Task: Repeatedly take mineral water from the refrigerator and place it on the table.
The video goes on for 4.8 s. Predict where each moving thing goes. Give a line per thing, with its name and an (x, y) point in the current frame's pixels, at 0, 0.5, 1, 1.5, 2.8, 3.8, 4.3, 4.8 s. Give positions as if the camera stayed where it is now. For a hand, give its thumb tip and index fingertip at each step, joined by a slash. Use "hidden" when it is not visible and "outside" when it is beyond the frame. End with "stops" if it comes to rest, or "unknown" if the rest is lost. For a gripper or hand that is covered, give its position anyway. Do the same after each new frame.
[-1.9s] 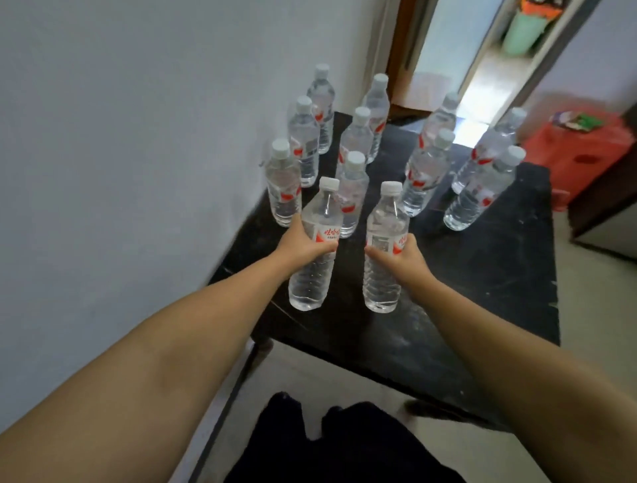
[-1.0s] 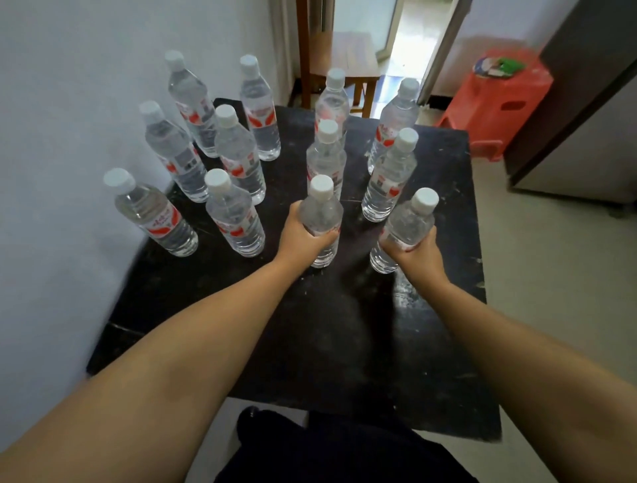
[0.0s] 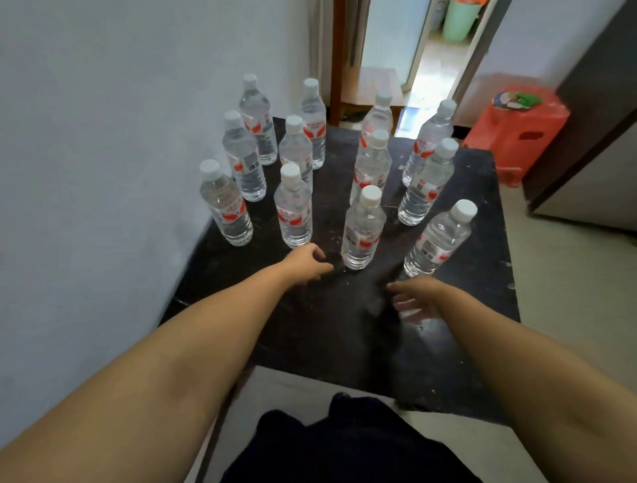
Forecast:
left hand: (333, 266)/(323, 258) (193, 351)/(185, 356) outside outside outside outside outside outside
right hand: (385, 291)/(391, 294) (252, 308)/(250, 308) (199, 409)/(207, 406) outside unknown

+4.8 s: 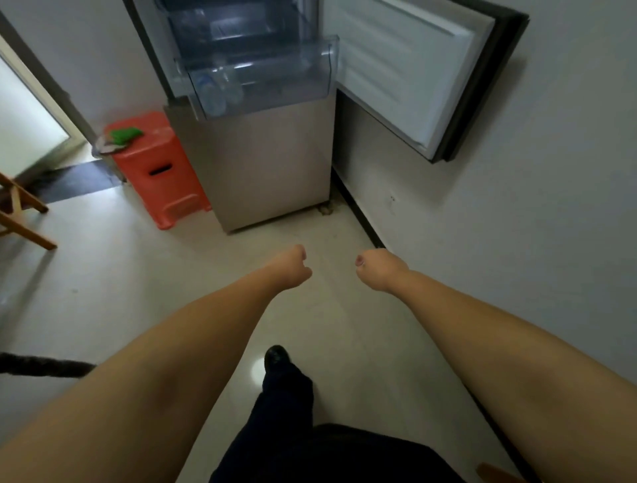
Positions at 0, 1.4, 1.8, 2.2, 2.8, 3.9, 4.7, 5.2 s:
clear water bottle with blue label: (208, 96) (208, 96) (208, 96) (214, 91) (236, 31) (325, 101) (408, 251) (479, 383)
clear water bottle with red label: (230, 88) (230, 88) (234, 87) (239, 90) (263, 39) (356, 136) (407, 319) (440, 463)
left hand: (307, 267)/(301, 256) (217, 61)/(216, 70) (209, 68)/(206, 75) (225, 83)/(196, 72) (245, 16)/(247, 31) (327, 97)/(334, 89) (405, 254)/(428, 247) (474, 395)/(512, 404)
right hand: (364, 264)/(362, 270) (229, 59)/(234, 60) (220, 69)/(228, 77) (224, 71)/(233, 79) (256, 3)/(253, 23) (341, 108)/(369, 115) (409, 277)/(455, 318) (462, 424)/outside

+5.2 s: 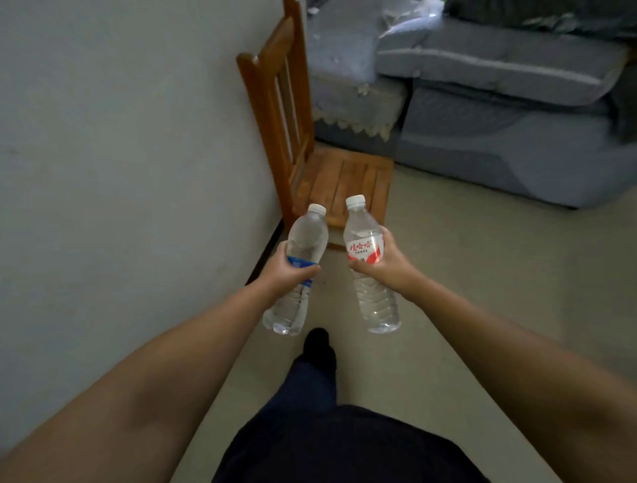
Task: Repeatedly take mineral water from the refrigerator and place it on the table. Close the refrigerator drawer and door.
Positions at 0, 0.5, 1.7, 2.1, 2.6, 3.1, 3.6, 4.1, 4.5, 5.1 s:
clear water bottle with blue label: (298, 270) (368, 188) outside outside outside outside outside outside outside outside
clear water bottle with red label: (370, 266) (439, 201) outside outside outside outside outside outside outside outside
left hand: (320, 267)/(301, 246) (392, 181)/(385, 163) outside outside outside outside outside outside outside outside
right hand: (348, 264)/(369, 224) (423, 189)/(451, 178) outside outside outside outside outside outside outside outside

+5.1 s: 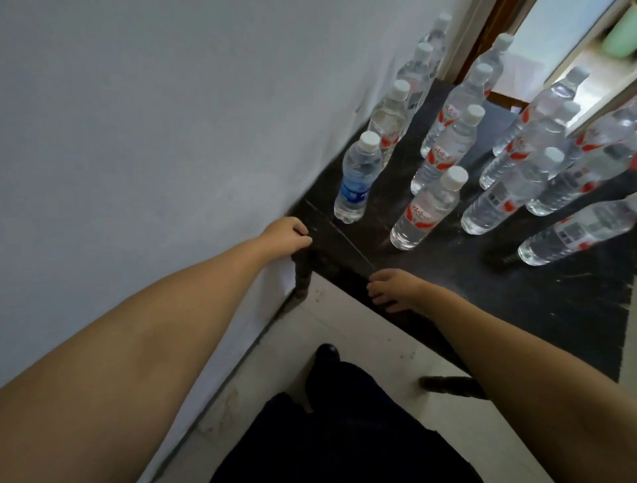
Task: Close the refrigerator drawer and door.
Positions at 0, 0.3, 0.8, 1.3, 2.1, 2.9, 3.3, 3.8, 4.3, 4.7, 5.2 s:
left hand: (310, 239)/(306, 232) (226, 324)/(229, 318) (188, 464)/(188, 463) outside outside outside outside outside outside outside outside
right hand: (367, 290)/(368, 282) (301, 315)/(305, 309) (235, 377)/(233, 369) outside outside outside outside outside outside outside outside

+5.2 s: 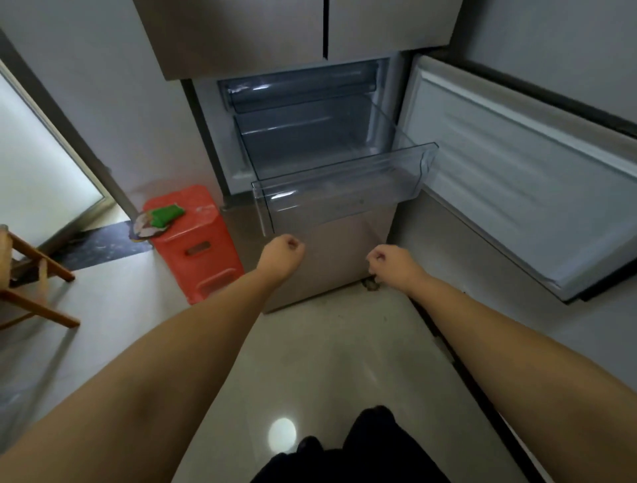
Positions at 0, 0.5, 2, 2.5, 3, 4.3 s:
clear plastic refrigerator drawer: (328, 164) (331, 161) (312, 123) (306, 124) (306, 124) hidden
refrigerator door with white inner lining: (523, 174) (523, 174) (523, 174) (523, 174) (507, 215) (322, 155)
left hand: (300, 245)/(299, 251) (306, 193)/(304, 196) (307, 156)/(299, 131) (447, 99)/(458, 70) (522, 102)/(518, 90) (261, 139)/(255, 99)
right hand: (372, 259)/(367, 266) (382, 174)/(382, 177) (341, 146)/(337, 121) (485, 55)/(479, 47) (585, 117)/(574, 139) (315, 134)/(304, 87)

